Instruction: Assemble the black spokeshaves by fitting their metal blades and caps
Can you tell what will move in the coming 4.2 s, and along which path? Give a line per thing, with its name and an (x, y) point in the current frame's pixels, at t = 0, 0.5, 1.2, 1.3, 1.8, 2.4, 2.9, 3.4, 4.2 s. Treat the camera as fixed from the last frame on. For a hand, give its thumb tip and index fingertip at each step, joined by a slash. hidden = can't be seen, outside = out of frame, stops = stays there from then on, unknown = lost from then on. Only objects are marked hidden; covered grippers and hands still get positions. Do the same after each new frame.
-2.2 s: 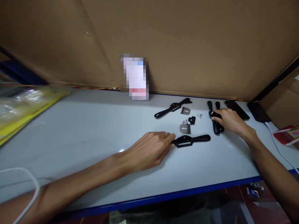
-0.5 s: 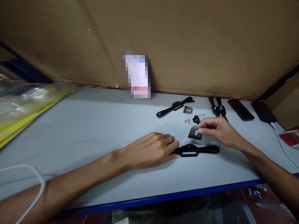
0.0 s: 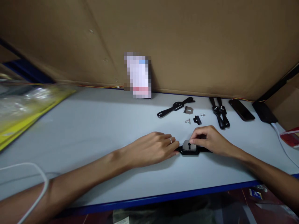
black spokeshave cap: (197, 120) (197, 120) (197, 120) (197, 120) (197, 120) (196, 120) (197, 121) (199, 122) (205, 119)
right hand: (190, 141)/(192, 146) (190, 143)/(192, 147) (207, 114)/(210, 122) (210, 112)/(211, 117) (204, 117)/(202, 117) (198, 123)/(201, 124) (200, 119)/(203, 121) (198, 124)/(200, 118) (206, 121)/(203, 116)

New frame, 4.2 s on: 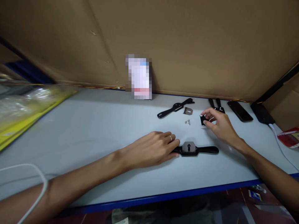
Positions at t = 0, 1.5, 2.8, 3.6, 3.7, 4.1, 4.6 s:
black spokeshave cap: (204, 120) (203, 122) (188, 147) stops
right hand: (205, 121)/(202, 117) (206, 122)/(202, 117) (192, 143)/(188, 143) (215, 111)/(211, 112) (215, 110)/(210, 111) (204, 115)/(205, 115) (202, 117)/(202, 117)

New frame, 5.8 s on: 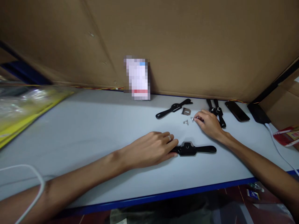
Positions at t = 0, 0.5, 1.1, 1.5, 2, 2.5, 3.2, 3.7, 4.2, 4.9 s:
silver thumb screw: (192, 119) (190, 133) (187, 142) stops
right hand: (195, 119)/(194, 120) (196, 132)/(196, 137) (194, 141)/(194, 146) (200, 141)/(193, 148) (186, 142)/(184, 145) (186, 142)/(186, 146) (188, 141)/(190, 146) (189, 140)/(191, 146) (187, 142)/(183, 144) (187, 140)/(192, 145)

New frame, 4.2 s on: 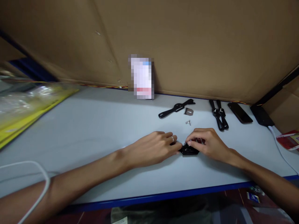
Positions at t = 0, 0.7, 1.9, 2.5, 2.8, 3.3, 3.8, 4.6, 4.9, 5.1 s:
right hand: (189, 142)/(186, 145) (190, 141)/(194, 146) (193, 142)/(193, 146) (197, 146)/(194, 154) (193, 144)/(192, 154) (188, 141)/(192, 149) (191, 141)/(195, 148) (189, 147)/(195, 151) (188, 148)/(190, 151) (190, 144)/(191, 147)

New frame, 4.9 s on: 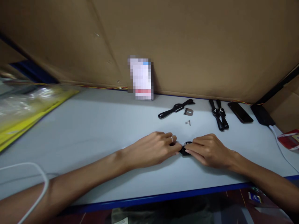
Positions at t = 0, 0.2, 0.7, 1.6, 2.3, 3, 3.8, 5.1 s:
right hand: (188, 148)/(189, 151) (190, 144)/(191, 147) (188, 149)/(192, 152) (188, 149)/(191, 152) (188, 148)/(191, 151) (190, 142)/(191, 148) (191, 139)/(182, 139) (195, 138)/(192, 144)

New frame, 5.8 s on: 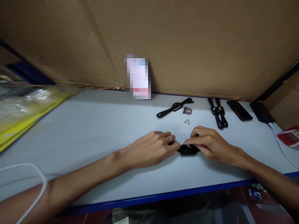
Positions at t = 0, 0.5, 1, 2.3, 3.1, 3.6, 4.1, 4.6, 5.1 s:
left hand: (176, 150)/(171, 149) (174, 151)/(171, 149) (175, 150)/(172, 150) (176, 150)/(184, 142) (176, 150)/(182, 143) (171, 147)/(179, 145) (174, 149)/(176, 147) stops
right hand: (197, 141)/(183, 147) (196, 140)/(186, 144) (200, 149)/(195, 149) (199, 150)/(194, 152) (198, 151)/(195, 152) (197, 151)/(193, 151) (198, 151)/(194, 151) (198, 151)/(199, 152) (199, 151)/(198, 153)

